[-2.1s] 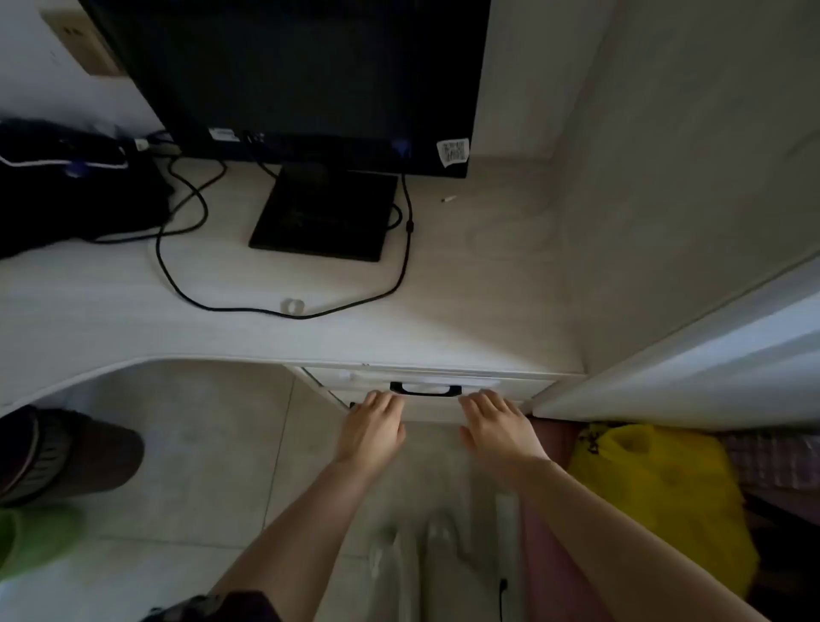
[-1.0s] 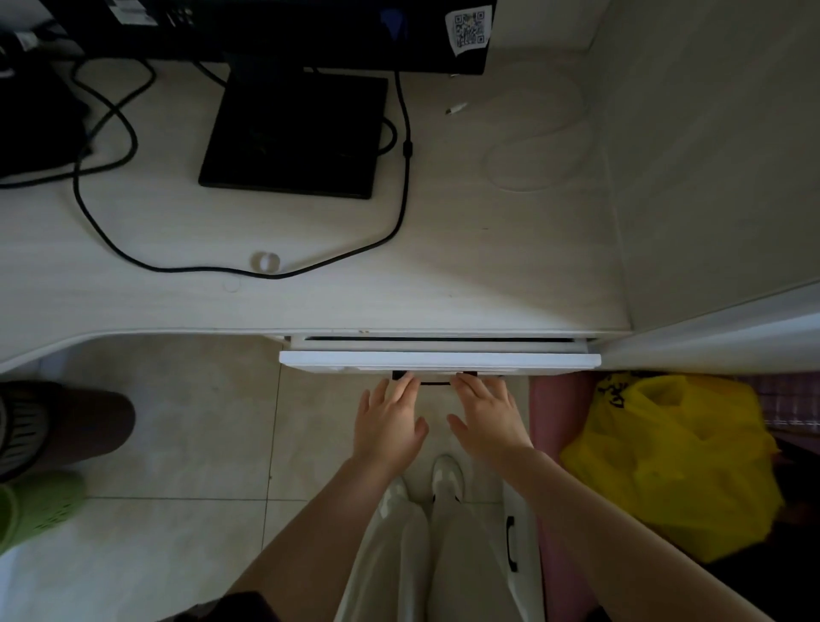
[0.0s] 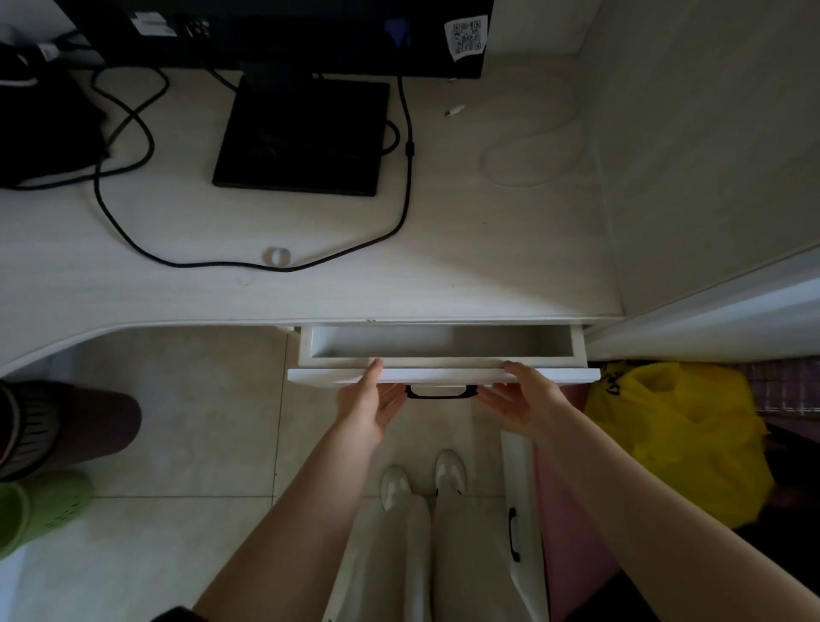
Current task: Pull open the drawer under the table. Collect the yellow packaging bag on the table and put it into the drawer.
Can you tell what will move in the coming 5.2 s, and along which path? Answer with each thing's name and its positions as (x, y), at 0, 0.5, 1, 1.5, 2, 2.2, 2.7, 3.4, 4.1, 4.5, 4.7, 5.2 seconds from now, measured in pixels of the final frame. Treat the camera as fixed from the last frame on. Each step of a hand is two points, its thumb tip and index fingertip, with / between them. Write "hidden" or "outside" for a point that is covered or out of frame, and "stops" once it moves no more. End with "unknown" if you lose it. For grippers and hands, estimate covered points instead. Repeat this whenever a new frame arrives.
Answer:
white drawer with black handle: (442, 353) (441, 360) (444, 376) (444, 389) (442, 394) (451, 397) (489, 348) (489, 348) hidden hidden hidden hidden
left hand: (385, 360)/(388, 372) (386, 391)/(386, 397) (389, 442)/(388, 448) (389, 486)/(388, 492) (389, 518)/(390, 522) (362, 539)/(372, 540) (154, 580)/(167, 574) outside outside outside outside outside
right hand: (494, 369)/(497, 376) (499, 393)/(504, 390) (504, 444)/(507, 438) (506, 489)/(511, 486) (516, 519)/(520, 517) (516, 524)/(509, 529) (291, 485)/(300, 451) outside outside outside outside outside

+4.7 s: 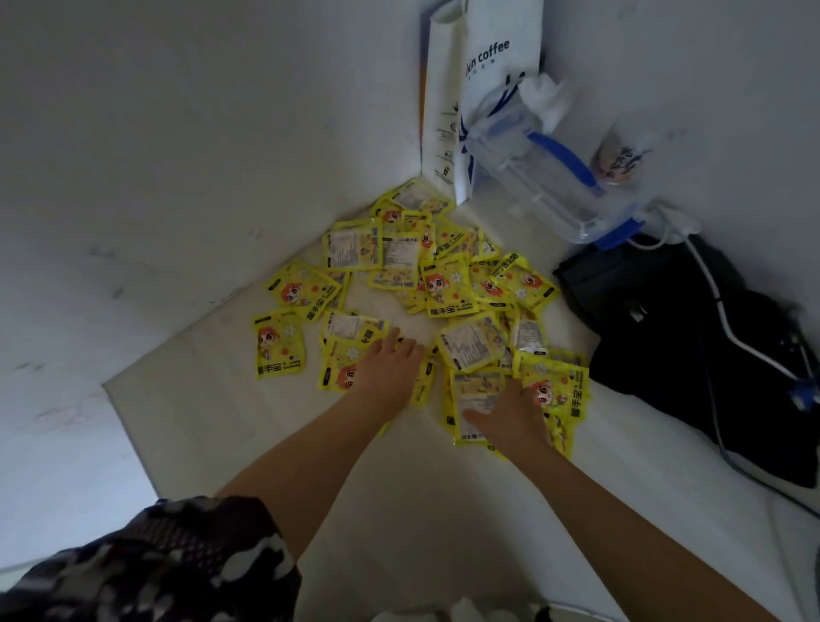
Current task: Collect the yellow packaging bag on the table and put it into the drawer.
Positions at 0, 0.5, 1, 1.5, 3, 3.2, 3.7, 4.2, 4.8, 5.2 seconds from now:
bunch of yellow packets, cartoon side up: (355, 369) (366, 378) (373, 399) (374, 395) (358, 373) (363, 372) (362, 377) (351, 398) (375, 456) (377, 532)
bunch of yellow packets, white label side up: (477, 405) (484, 404) (496, 364) (474, 349) (482, 392) (478, 396) (463, 395) (462, 389) (491, 416) (498, 506)
left hand: (407, 370)/(419, 336) (388, 391)/(393, 367) (378, 403)/(361, 373) (371, 395)/(356, 370) (351, 373)/(351, 354) (354, 368)/(355, 341) (353, 365)/(352, 351) (350, 394)/(342, 386) (379, 460)/(368, 446) (379, 541)/(366, 526)
right hand: (462, 412)/(508, 388) (482, 414)/(507, 401) (500, 371)/(513, 357) (485, 336)/(471, 323) (483, 398)/(490, 394) (480, 401)/(496, 396) (466, 400)/(480, 392) (462, 395)/(482, 401) (489, 422)/(494, 404) (492, 520)/(505, 503)

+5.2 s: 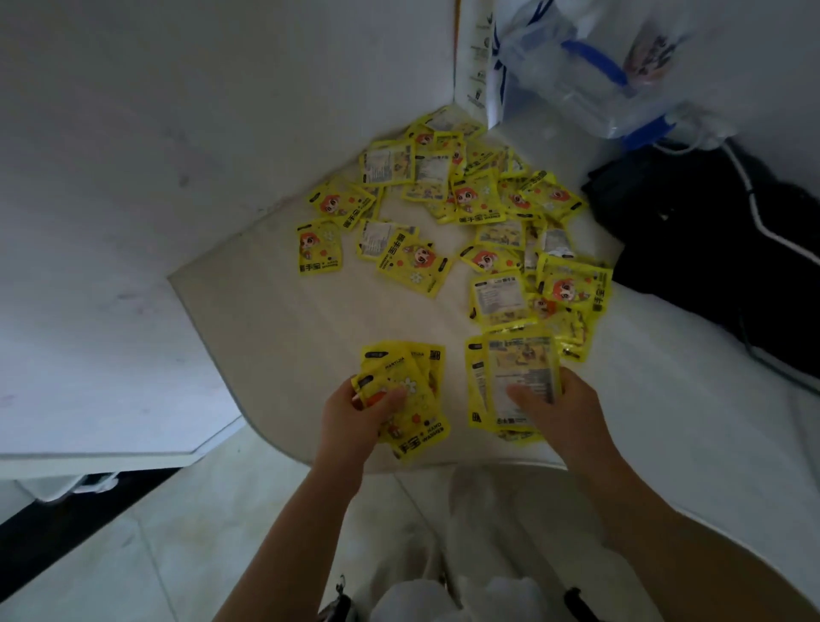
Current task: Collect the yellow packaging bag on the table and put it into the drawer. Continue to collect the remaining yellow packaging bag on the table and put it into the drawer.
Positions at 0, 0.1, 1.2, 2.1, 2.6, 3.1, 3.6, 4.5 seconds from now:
bunch of yellow packets, cartoon side up: (402, 395) (403, 425) outside outside outside outside outside outside
bunch of yellow packets, white label side up: (515, 382) (514, 417) outside outside outside outside outside outside
left hand: (404, 395)/(393, 384) (403, 424)/(392, 410) outside outside outside outside outside outside
right hand: (509, 386)/(522, 379) (508, 420)/(523, 414) outside outside outside outside outside outside

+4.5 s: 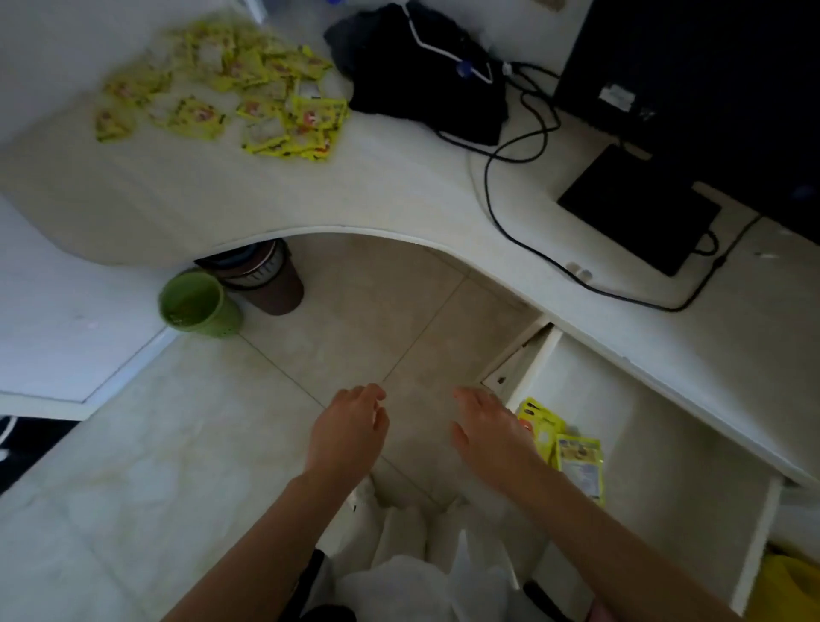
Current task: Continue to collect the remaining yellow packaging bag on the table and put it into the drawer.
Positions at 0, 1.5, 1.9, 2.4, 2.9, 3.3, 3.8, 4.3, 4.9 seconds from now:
fanned bunch of yellow packets, white label on top: (265, 135) (265, 135) (254, 128) (253, 136) (221, 127) (189, 115) (192, 122) (184, 117) (185, 129)
stack of yellow packets, cartoon girl on top: (314, 126) (314, 126) (303, 118) (309, 133) (303, 127) (288, 136) (289, 152) (289, 159) (282, 147)
left hand: (380, 398)/(385, 386) (232, 137)/(231, 133) (246, 121)/(227, 130) (259, 128)/(220, 130) (224, 126)/(210, 123) (175, 110)/(189, 101) (181, 110)/(194, 104) (175, 107)/(184, 96) (173, 125)/(176, 119)
right hand: (453, 420)/(453, 388) (298, 114)/(303, 109) (296, 98)/(308, 88) (299, 115)/(310, 95) (292, 98)/(303, 90) (267, 112)/(270, 106) (281, 126)/(278, 118) (284, 133)/(280, 128) (276, 134)/(244, 107)

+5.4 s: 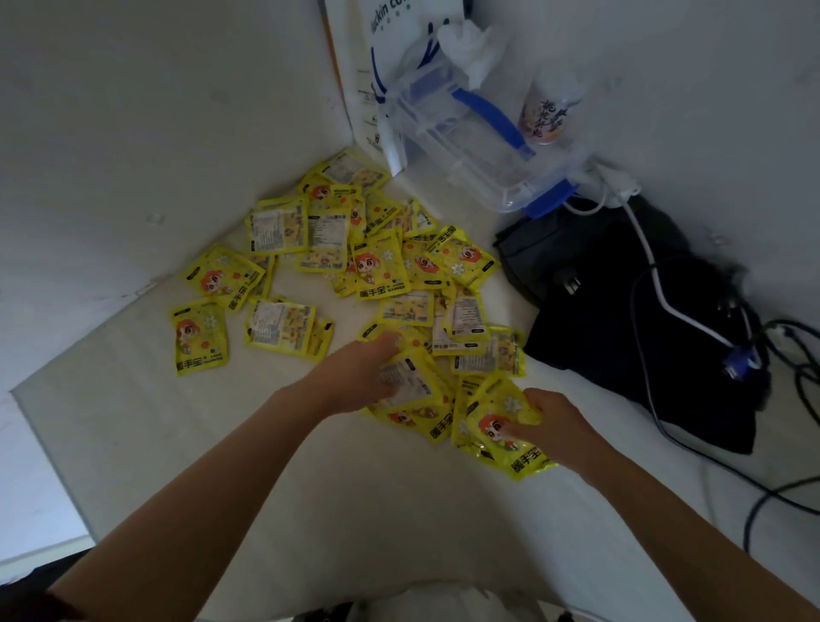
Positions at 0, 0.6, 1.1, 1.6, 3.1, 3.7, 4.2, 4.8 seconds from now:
fanned bunch of yellow packets, white label on top: (407, 382) (425, 390) (428, 396) (416, 416) outside outside outside outside
stack of yellow packets, cartoon girl on top: (504, 427) (498, 419) (493, 416) (520, 420) outside outside outside outside
left hand: (394, 383)/(393, 339) (418, 390)/(398, 385) (430, 395)/(411, 384) (413, 416)/(404, 403) outside outside outside outside
right hand: (494, 429)/(506, 419) (483, 411)/(500, 410) (482, 404)/(495, 406) (515, 411)/(519, 405) outside outside outside outside

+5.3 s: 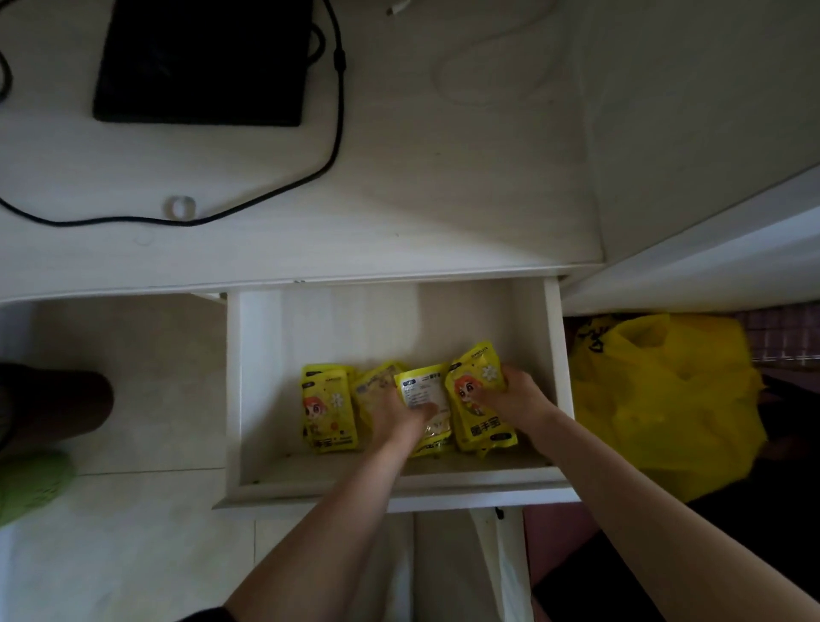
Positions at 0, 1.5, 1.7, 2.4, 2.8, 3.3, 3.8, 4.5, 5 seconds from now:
fanned bunch of yellow packets, white label on top: (424, 407) (433, 383) (433, 383) (433, 383) hidden hidden hidden hidden hidden
stack of yellow packets, cartoon girl on top: (479, 398) (483, 369) (483, 369) (483, 369) hidden hidden hidden hidden hidden
left hand: (442, 402)/(415, 394) (212, 549)/(215, 515) outside/(123, 592) outside outside outside outside outside outside
right hand: (472, 393)/(476, 380) (361, 486)/(359, 441) (261, 536)/(259, 488) outside outside outside outside outside outside

